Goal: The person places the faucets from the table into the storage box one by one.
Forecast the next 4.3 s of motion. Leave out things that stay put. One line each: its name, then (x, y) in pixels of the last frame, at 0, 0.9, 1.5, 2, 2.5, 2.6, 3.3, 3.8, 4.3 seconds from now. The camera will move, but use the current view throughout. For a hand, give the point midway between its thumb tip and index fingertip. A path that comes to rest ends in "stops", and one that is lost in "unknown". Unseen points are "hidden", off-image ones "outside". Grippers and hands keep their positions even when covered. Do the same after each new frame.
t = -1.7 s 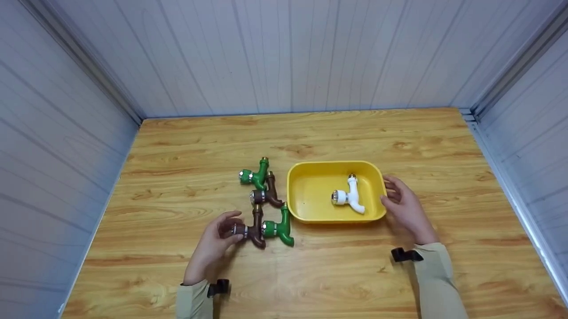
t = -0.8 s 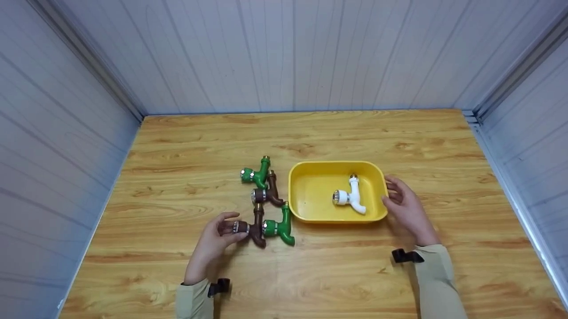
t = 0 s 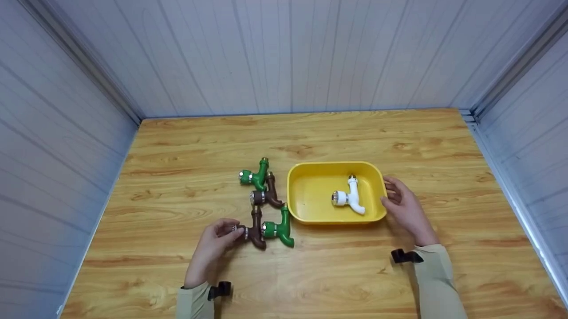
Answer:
brown faucet: (254, 232) (251, 234) (251, 233) (255, 229) (266, 224) (268, 223) (280, 218) (287, 213) (292, 208)
left hand: (238, 225) (235, 226) (233, 226) (238, 225) (247, 219) (250, 219) (261, 212) (270, 207) (274, 201)

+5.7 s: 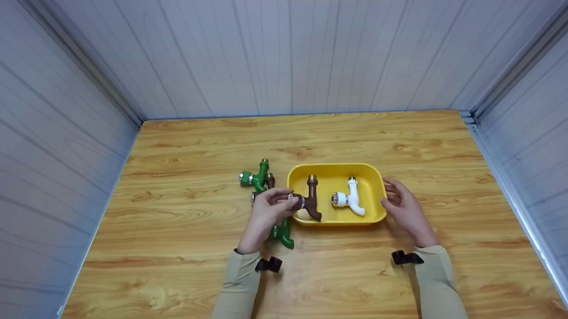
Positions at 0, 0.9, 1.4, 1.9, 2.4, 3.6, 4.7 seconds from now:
brown faucet: (310, 202) (318, 201) (324, 202) (325, 202) (326, 203) (329, 204) (332, 204)
left hand: (292, 193) (304, 191) (312, 193) (314, 194) (316, 193) (318, 194) (315, 181)

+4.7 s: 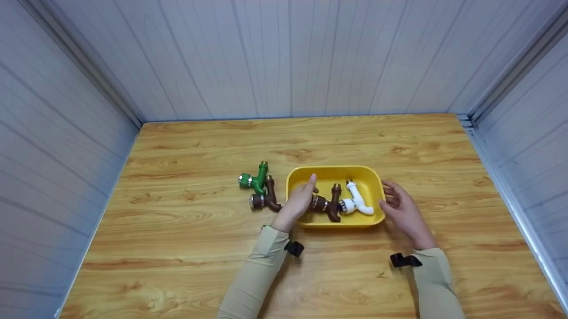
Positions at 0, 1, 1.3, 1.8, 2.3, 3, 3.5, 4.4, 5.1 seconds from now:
left hand: (314, 183) (311, 181) (309, 183) (308, 184) (305, 184) (303, 183) (298, 184) (277, 182) (251, 178)

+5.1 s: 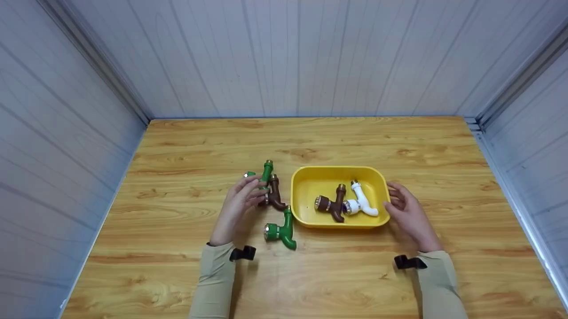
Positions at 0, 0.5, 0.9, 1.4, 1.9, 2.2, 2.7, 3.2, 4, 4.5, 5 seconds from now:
left hand: (256, 177) (242, 175) (233, 174) (234, 170) (238, 167) (239, 166) (245, 169) stops

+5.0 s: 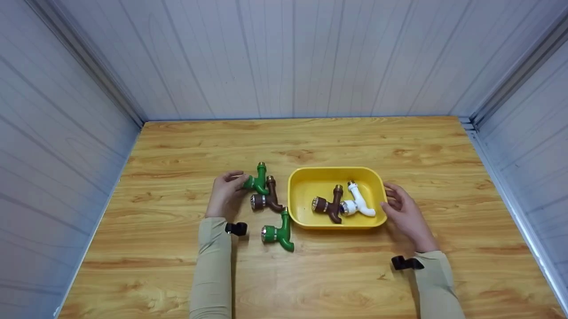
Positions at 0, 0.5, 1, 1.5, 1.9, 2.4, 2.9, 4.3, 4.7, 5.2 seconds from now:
green faucet: (258, 182) (256, 182) (254, 181) (254, 177) (261, 179) (273, 179) (285, 182) (327, 193) (335, 196) (346, 200)
left hand: (243, 173) (242, 175) (239, 177) (239, 176) (245, 176) (256, 175) (268, 176) (310, 186) (319, 188) (332, 193)

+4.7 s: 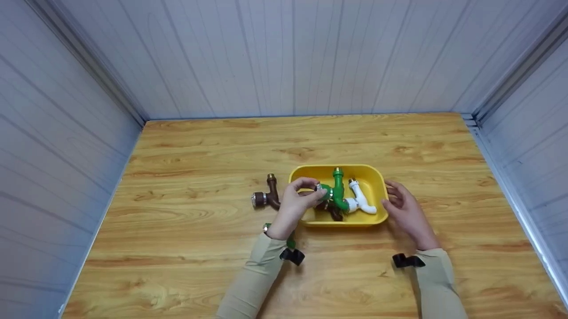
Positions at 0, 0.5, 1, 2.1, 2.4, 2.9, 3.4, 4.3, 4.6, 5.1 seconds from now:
green faucet: (335, 193) (347, 198) (351, 201) (353, 203) (354, 203) stops
left hand: (320, 186) (332, 191) (338, 194) (341, 196) (341, 198) (342, 199) (341, 192) (335, 189) (333, 189) (324, 188)

